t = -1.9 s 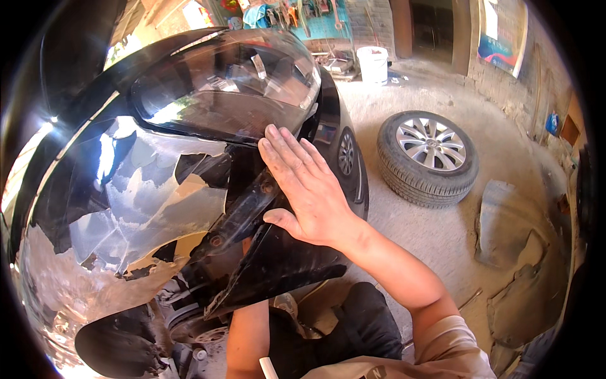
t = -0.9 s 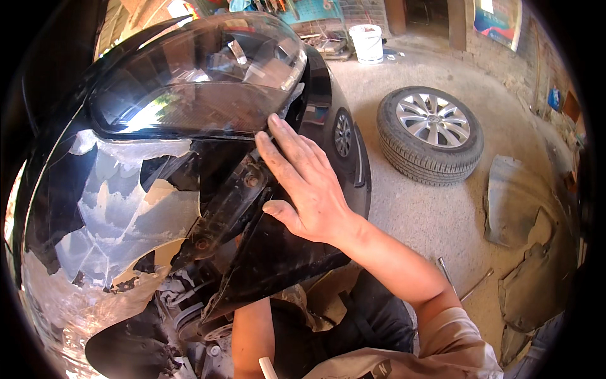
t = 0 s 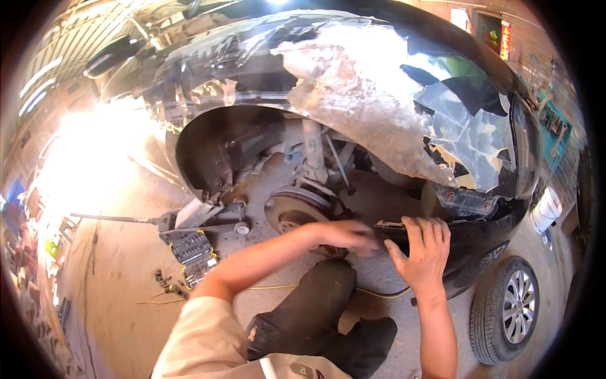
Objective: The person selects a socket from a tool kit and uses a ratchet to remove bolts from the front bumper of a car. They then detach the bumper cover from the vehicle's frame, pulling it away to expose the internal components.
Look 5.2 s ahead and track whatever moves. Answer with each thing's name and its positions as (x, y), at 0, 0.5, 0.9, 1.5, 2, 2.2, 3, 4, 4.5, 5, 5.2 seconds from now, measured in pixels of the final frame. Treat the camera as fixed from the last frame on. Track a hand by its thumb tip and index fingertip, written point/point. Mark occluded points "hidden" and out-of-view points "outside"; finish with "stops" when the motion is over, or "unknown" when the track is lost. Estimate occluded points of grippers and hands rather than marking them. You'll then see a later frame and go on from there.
black front bumper cover: (469, 251) (466, 248) (470, 244) (449, 272) stops
black fender with peeling paint: (350, 81) (350, 81) (350, 81) (224, 146) (196, 157) (188, 161) (163, 154) (326, 69) stops
left hand: (372, 246)/(374, 245) (205, 248)/(205, 249) (195, 207)/(192, 207) (197, 201)/(201, 197) (186, 195)/(195, 195) (185, 196)/(193, 196) (179, 190)/(186, 189) (183, 191)/(191, 188) (194, 193)/(192, 189) (202, 189)/(203, 184) (216, 218)/(220, 218)
right hand: (392, 242)/(409, 219) (387, 234)/(404, 219) (398, 232)/(419, 217) (222, 201)/(228, 199) (215, 197)/(219, 195) (214, 196)/(218, 194) (206, 196)/(221, 198) (207, 195)/(228, 192) (188, 195)/(194, 188) (204, 184)/(204, 185) (252, 186)/(252, 184)

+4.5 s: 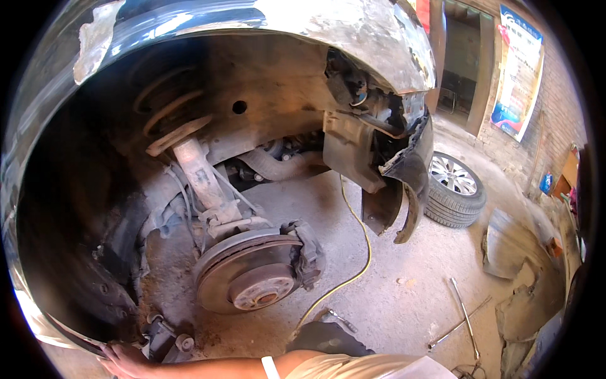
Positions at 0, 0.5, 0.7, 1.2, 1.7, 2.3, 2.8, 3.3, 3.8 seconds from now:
black fender with peeling paint: (246, 14) (246, 14) (246, 14) (298, 46) (302, 50) (304, 49) (289, 73) (245, 47) (299, 62)
left hand: (111, 343)/(105, 339) (114, 332)/(110, 326) (162, 357)/(165, 352) (258, 140)/(275, 123) (280, 143)/(280, 128) (287, 130)/(281, 118) (271, 137)/(253, 139) (194, 167)/(202, 156) (261, 121)/(268, 121)
right hand: (109, 352)/(106, 337) (111, 325)/(112, 326) (171, 281)/(165, 280) (397, 139)/(352, 131) (388, 133)/(363, 126) (389, 131)/(369, 121) (394, 129)/(362, 117) (399, 132)/(368, 112) (394, 137)/(366, 132)

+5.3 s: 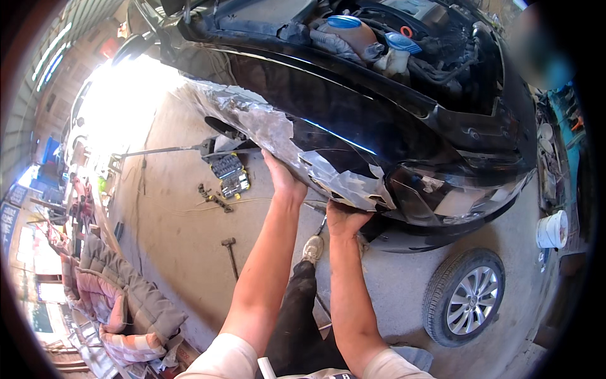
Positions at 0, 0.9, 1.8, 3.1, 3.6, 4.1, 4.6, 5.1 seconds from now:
black fender with peeling paint: (294, 123) (297, 125) (313, 138) (311, 143) (315, 140) (328, 143) (311, 118) (310, 124)
left hand: (263, 148)/(286, 135) (266, 151)/(290, 139) (258, 154)/(286, 149) (275, 155)/(301, 153) (280, 155)/(304, 152) (288, 154)/(309, 159) (297, 146)/(321, 150) (310, 156)/(324, 156)
right hand: (377, 196)/(362, 178) (378, 203)/(363, 184) (370, 207)/(356, 190) (371, 212)/(360, 188) (372, 204)/(359, 182) (361, 210)/(354, 195) (355, 251)/(338, 234) (376, 234)/(370, 237)

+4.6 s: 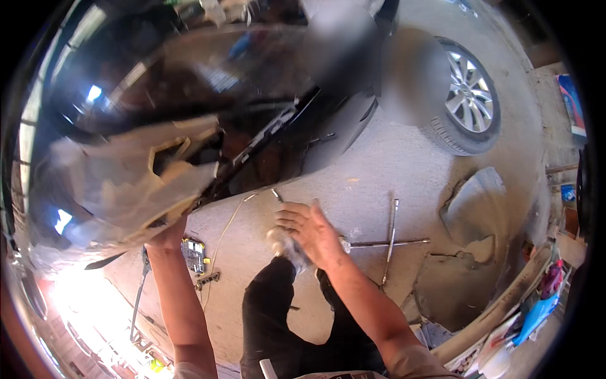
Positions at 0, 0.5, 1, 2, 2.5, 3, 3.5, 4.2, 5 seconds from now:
black front bumper cover: (298, 147) (298, 147) (310, 159) (302, 145) (305, 144) (314, 142) (255, 157) (252, 182) (252, 182)
black fender with peeling paint: (85, 180) (82, 191) (65, 207) (67, 227) (59, 214) (65, 217) hidden hidden hidden
black-handled socket driver: hidden (260, 193) (260, 193) (260, 193) (260, 193) (260, 193) (260, 193) (260, 193) (286, 173)
left hand: (130, 205)/(150, 174) (142, 198)/(154, 178) (117, 224)/(118, 188) (120, 237)/(125, 208) (109, 244)/(109, 208) (132, 245)/(135, 209) (208, 247)/(206, 243) (220, 271)/(215, 270) (210, 269)/(203, 268)
right hand: (315, 199)/(281, 205) (309, 159)/(308, 168) (214, 168)/(224, 168) (204, 154)/(223, 152) (202, 154)/(221, 153) (218, 153)/(233, 156) (201, 195)/(201, 191) (267, 207)/(265, 199) (293, 176)/(287, 165)

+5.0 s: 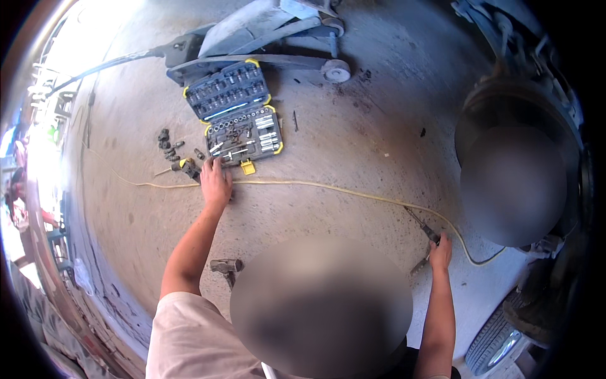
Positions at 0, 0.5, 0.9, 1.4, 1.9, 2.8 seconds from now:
black-handled socket driver: (424, 227) (424, 233) (401, 227) (400, 279) (494, 303) (475, 307)
chrome deep socket: (217, 148) (218, 148) (242, 144) (387, 243) (287, 136) (448, 266)
left hand: (227, 170)/(220, 156) (214, 155)/(211, 149) (244, 154)/(241, 148) (373, 248)/(380, 233) (292, 155)/(288, 152) (436, 269)/(442, 262)
right hand: (432, 244)/(443, 232) (428, 246)/(430, 237) (412, 237)/(412, 231) (419, 298)/(420, 280) (496, 325)/(494, 313) (483, 339)/(497, 318)

